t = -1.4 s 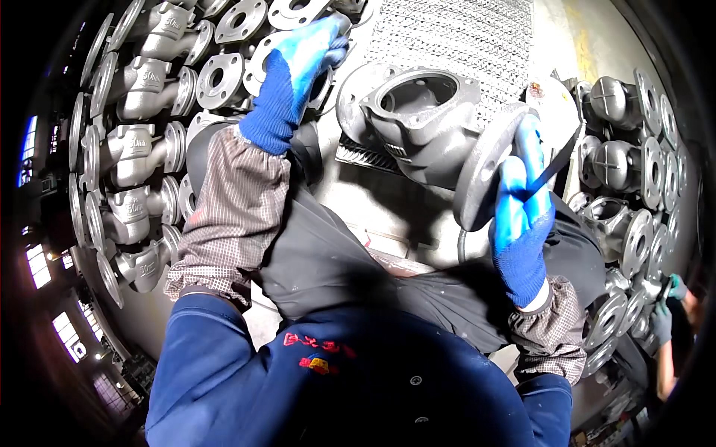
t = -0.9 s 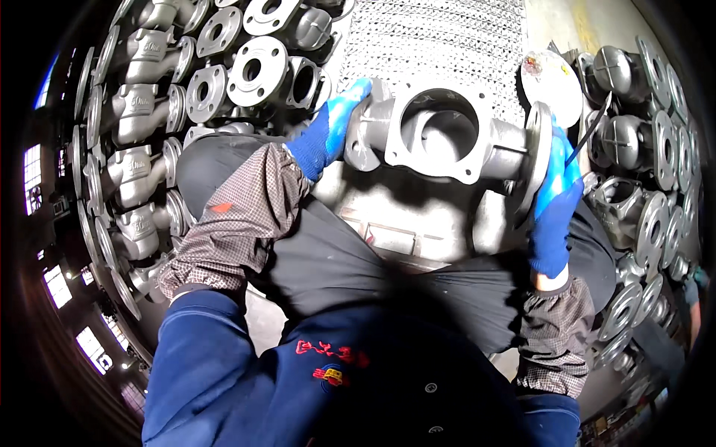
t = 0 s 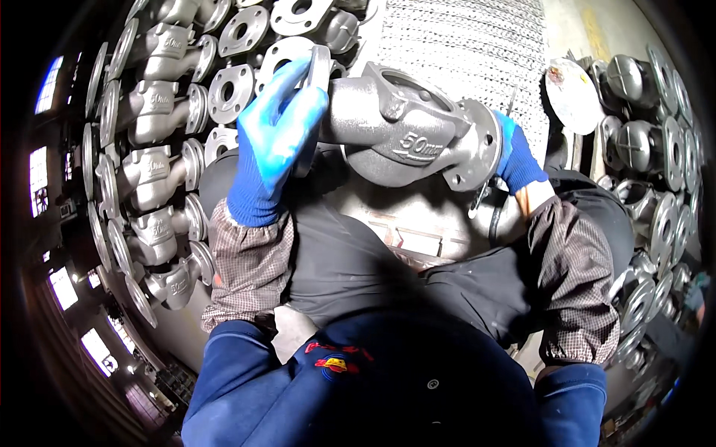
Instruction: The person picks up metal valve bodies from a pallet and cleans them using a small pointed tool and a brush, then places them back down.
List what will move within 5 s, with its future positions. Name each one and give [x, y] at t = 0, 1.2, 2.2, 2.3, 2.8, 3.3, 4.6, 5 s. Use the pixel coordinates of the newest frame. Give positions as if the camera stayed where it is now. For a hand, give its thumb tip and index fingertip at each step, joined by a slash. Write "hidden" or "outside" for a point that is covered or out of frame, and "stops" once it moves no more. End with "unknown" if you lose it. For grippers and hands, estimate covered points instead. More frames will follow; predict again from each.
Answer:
gray flanged metal valve body: [397, 125] [407, 101] [430, 84] [430, 86] [441, 85] [418, 82] [426, 79] [429, 80]
thin pointed metal scraper: [503, 129] [513, 119] hidden hidden [569, 177] [360, 93] [500, 102] [501, 104]
pencil grinder with black hose: hidden hidden hidden hidden [602, 155] [338, 90] [459, 98] [460, 98]
left hand: [325, 101]/[307, 62] [346, 71]/[312, 35] [350, 50]/[324, 4] [340, 60]/[328, 4] [402, 53]/outside [342, 47]/[369, 12] [369, 51]/[367, 4] [366, 56]/[360, 7]
right hand: [471, 133]/[475, 118] [497, 118]/[482, 121] [519, 168]/[512, 165] [513, 166]/[508, 165] [576, 168]/[568, 165] [350, 150]/[353, 141] [474, 127]/[436, 128] [482, 124]/[440, 127]

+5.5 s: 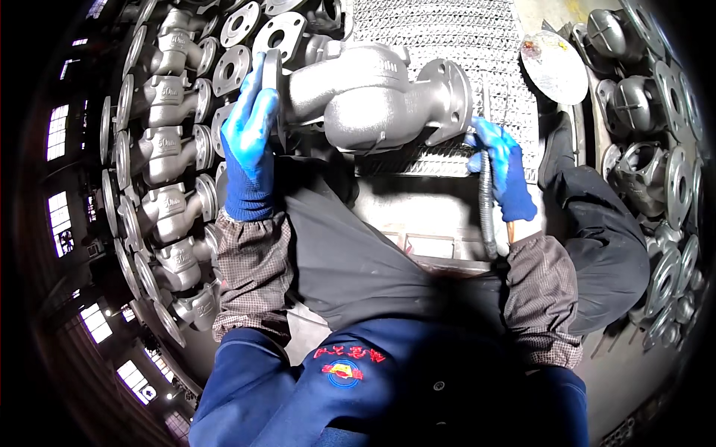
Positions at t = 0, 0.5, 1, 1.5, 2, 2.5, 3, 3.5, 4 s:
gray flanged metal valve body: [364, 98] [373, 75] [357, 105] [355, 112] [361, 111] [366, 110] [390, 123] [397, 122] [404, 121]
thin pointed metal scraper: [477, 84] [489, 80] [487, 82] [472, 117] [449, 167] [467, 171] hidden hidden hidden
pencil grinder with black hose: [486, 129] [471, 86] [466, 88] [453, 119] [423, 157] [434, 154] [507, 142] [501, 148] [502, 149]
left hand: [275, 100]/[274, 70] [275, 76]/[262, 47] [263, 98]/[248, 76] [272, 104]/[249, 76] [277, 102]/[254, 71] [288, 97]/[263, 68] [362, 92]/[333, 39] unknown
right hand: [485, 126]/[473, 120] [469, 76]/[459, 77] [464, 90]/[453, 92] [461, 144]/[455, 122] [433, 191]/[432, 159] [450, 192]/[443, 164] [523, 162]/[517, 141] [515, 167]/[507, 149] [518, 169]/[509, 150]

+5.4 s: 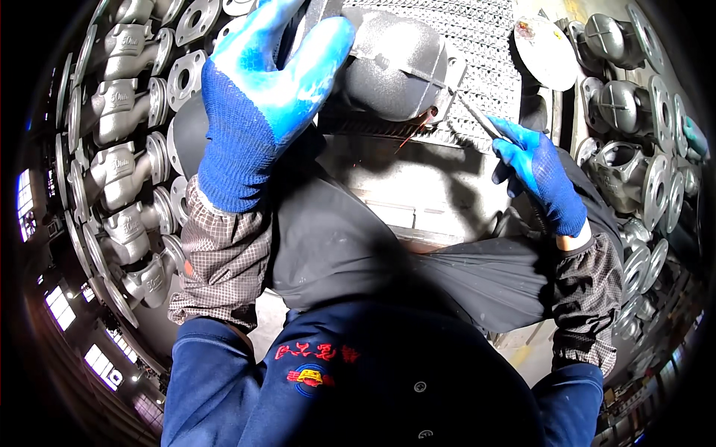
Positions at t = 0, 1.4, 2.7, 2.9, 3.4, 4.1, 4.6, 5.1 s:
gray flanged metal valve body: [386, 65] [381, 61] [383, 34] [379, 34] [379, 30] [384, 26] [388, 28] [394, 29]
pencil grinder with black hose: [483, 121] [475, 113] [438, 82] [434, 80] stops
left hand: [328, 25]/outside [332, 24]/outside outside outside outside outside outside outside
right hand: [499, 142]/[491, 121] [477, 133]/[473, 114] [430, 101]/[447, 81] [427, 95]/[440, 80] [415, 96]/[427, 82] [416, 94]/[420, 84] [414, 96]/[414, 88] [418, 95]/[413, 90]

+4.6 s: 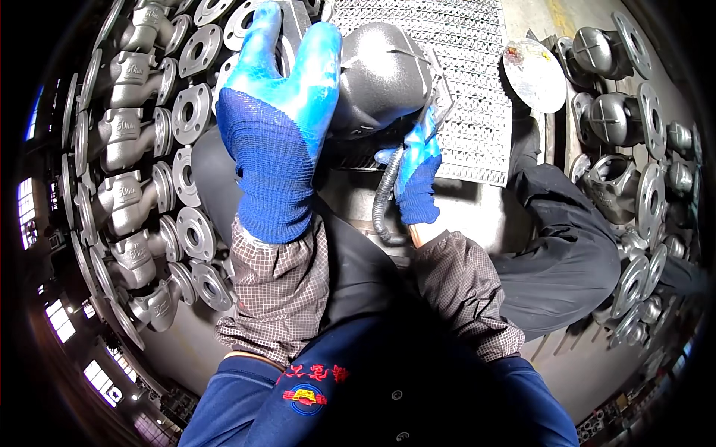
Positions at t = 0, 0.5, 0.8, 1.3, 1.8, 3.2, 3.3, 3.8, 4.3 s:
gray flanged metal valve body: [376, 76] [382, 77] [373, 79] [379, 78] [377, 77] [377, 78] [377, 77] [375, 78] [357, 83]
pencil grinder with black hose: [424, 115] [423, 118] [420, 119] [426, 119] [420, 117] [419, 116] [421, 115] [420, 115] [477, 95]
left hand: [336, 27]/[279, 16] [339, 31]/[282, 13] [338, 28]/[282, 12] [338, 39]/outside [330, 29]/[306, 9] [334, 34]/[305, 8] [332, 32]/[305, 7] [321, 32]/[301, 7] [315, 37]/[278, 10]
right hand: [406, 130]/[406, 121] [410, 129]/[405, 123] [412, 131]/[404, 127] [416, 127]/[407, 125] [412, 125]/[403, 126] [417, 124]/[407, 122] [418, 123]/[408, 122] [418, 124]/[408, 121] [479, 113]/[473, 98]

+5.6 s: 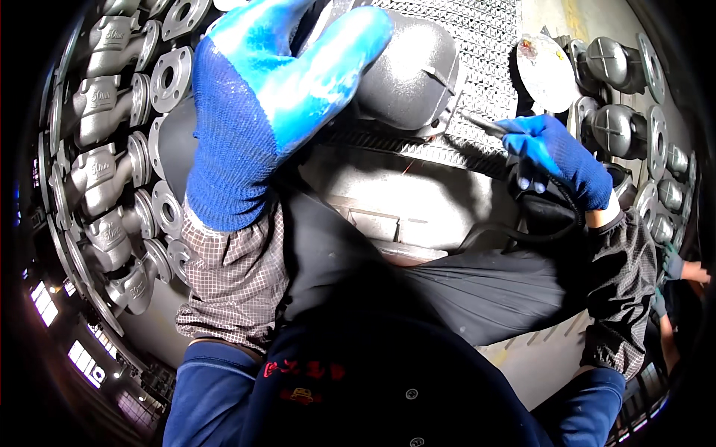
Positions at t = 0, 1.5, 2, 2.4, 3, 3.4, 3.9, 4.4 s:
gray flanged metal valve body: [397, 69] [398, 68] [393, 70] [389, 69] [366, 32] [339, 33] [315, 56] [360, 33]
thin pointed metal scraper: hidden hidden hidden hidden hidden hidden [496, 64] [561, 94]
pencil grinder with black hose: [490, 126] [492, 123] [485, 117] [493, 112] [454, 92] [455, 75] [469, 60] [523, 78]
left hand: [382, 9]/outside [377, 20]/outside [372, 21]/outside [364, 14]/outside outside [278, 8]/outside [214, 39]/outside [365, 86]/outside
right hand: [511, 133]/[501, 130] [509, 141]/[499, 134] [502, 134]/[497, 137] [505, 129]/[496, 123] [456, 93]/[442, 91] [458, 68]/[438, 73] [474, 58]/[447, 60] [537, 90]/[498, 73]

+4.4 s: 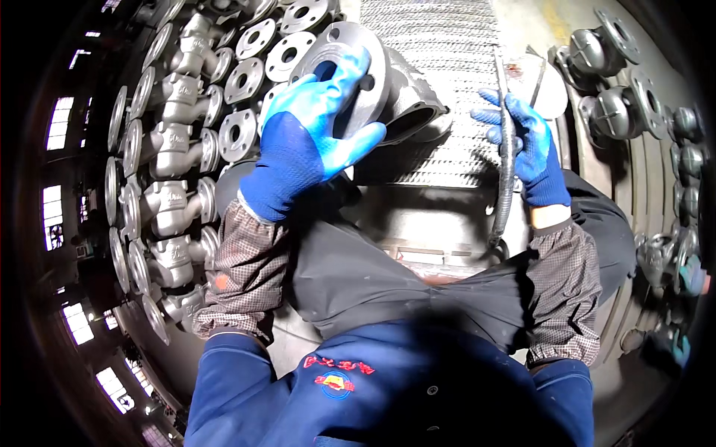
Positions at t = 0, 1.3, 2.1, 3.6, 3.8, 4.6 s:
gray flanged metal valve body: [375, 89] [396, 61] [396, 61] [423, 150] [481, 156] [662, 232]
thin pointed metal scraper: [536, 92] hidden [589, 156] [520, 79] [585, 111] hidden
pencil grinder with black hose: [503, 92] [568, 149] hidden hidden hidden hidden
left hand: [378, 118]/[364, 62] outside [353, 15]/[346, 23] [375, 101]/[380, 97] [440, 94]/[437, 109] [654, 205]/[647, 202]
right hand: [514, 96]/[486, 96] [563, 160]/[553, 163] [585, 134]/[576, 128] [504, 130]/[486, 101] [554, 132]/[544, 126] [664, 213]/[665, 207]

